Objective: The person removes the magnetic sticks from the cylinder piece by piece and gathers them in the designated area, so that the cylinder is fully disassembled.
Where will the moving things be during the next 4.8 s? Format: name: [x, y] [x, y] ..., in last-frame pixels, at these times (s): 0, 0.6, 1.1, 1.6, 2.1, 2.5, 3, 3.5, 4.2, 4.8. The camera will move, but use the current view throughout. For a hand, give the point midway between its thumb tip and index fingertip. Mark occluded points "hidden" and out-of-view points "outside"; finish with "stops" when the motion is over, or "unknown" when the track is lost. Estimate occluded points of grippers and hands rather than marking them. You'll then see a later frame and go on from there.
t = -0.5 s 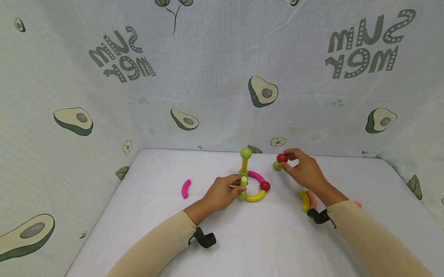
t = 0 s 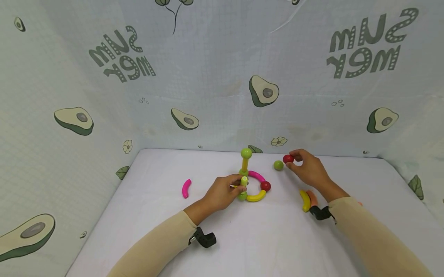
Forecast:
red magnetic ball: [288, 159] [290, 162] [289, 166] stops
left hand: [255, 187] [255, 187] [255, 188] [256, 187] [254, 185] [249, 174] [246, 166] [251, 162] [256, 163] [255, 163]
right hand: [298, 160] [300, 164] [299, 168] [300, 168] [300, 163] [288, 158] [272, 159] [260, 157] [255, 156] [256, 154]

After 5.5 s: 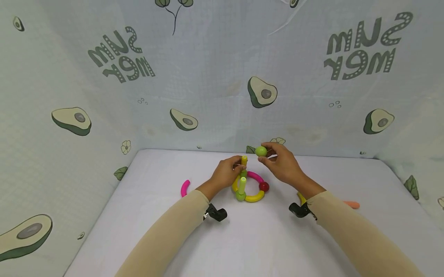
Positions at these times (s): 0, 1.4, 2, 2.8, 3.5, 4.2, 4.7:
green magnetic ball: [262, 152] [292, 160] [302, 166] [301, 172] stops
left hand: [254, 164] [254, 164] [254, 165] [254, 165] [250, 163] [244, 176] [245, 188]
right hand: [270, 153] [302, 161] [312, 167] [312, 173] [315, 169] [291, 173] [273, 181]

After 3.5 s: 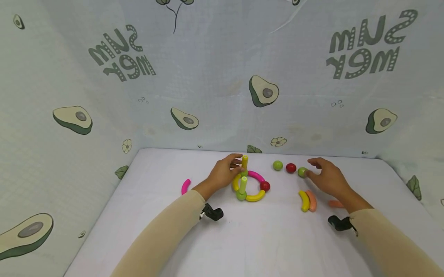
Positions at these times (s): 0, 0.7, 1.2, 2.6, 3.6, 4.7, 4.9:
lime green straight magnetic stick: [243, 185] [243, 185] [243, 185] [243, 185] [253, 181] [265, 182] [269, 183]
left hand: [251, 163] [245, 176] [246, 188] [250, 196] stops
right hand: [316, 169] [293, 172] [274, 181] [251, 184] [263, 181] [283, 186] [287, 186]

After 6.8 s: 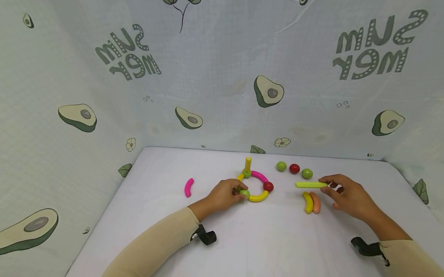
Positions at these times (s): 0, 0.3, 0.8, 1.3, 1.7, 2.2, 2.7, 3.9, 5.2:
lime green straight magnetic stick: [312, 185] [317, 185] [324, 188] [332, 189] [338, 191] [344, 194] [347, 198] [351, 199] [351, 199]
left hand: [255, 196] [255, 196] [255, 196] [256, 197] [255, 196] [256, 196] [256, 196] [256, 196] [252, 173]
right hand: [331, 188] [337, 189] [343, 191] [350, 193] [358, 195] [364, 196] [369, 198] [338, 189] [266, 166]

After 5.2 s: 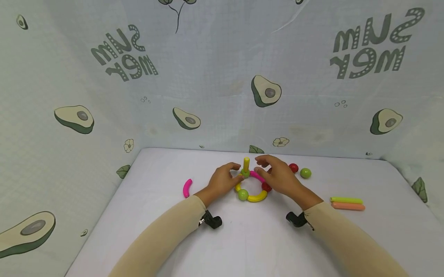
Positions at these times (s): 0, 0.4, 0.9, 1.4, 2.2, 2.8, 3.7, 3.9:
yellow straight magnetic stick: [246, 164] [246, 163] [247, 163] [249, 157] [268, 167] [277, 169] [300, 175] [305, 176]
right hand: [265, 166] [255, 162] [256, 162] [261, 155] [280, 159] [297, 172] [320, 177] [325, 178]

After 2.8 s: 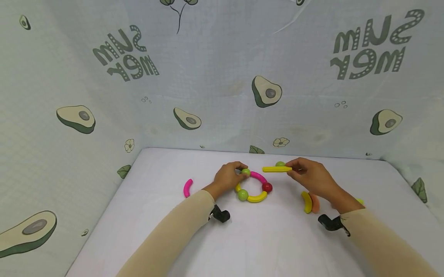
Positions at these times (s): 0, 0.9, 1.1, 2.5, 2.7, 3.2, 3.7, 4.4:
yellow straight magnetic stick: [277, 169] [300, 175] [305, 176] [334, 186] [338, 188] [343, 192] [343, 194] [338, 197]
right hand: [297, 172] [320, 178] [325, 178] [356, 188] [360, 190] [366, 193] [368, 193] [331, 179]

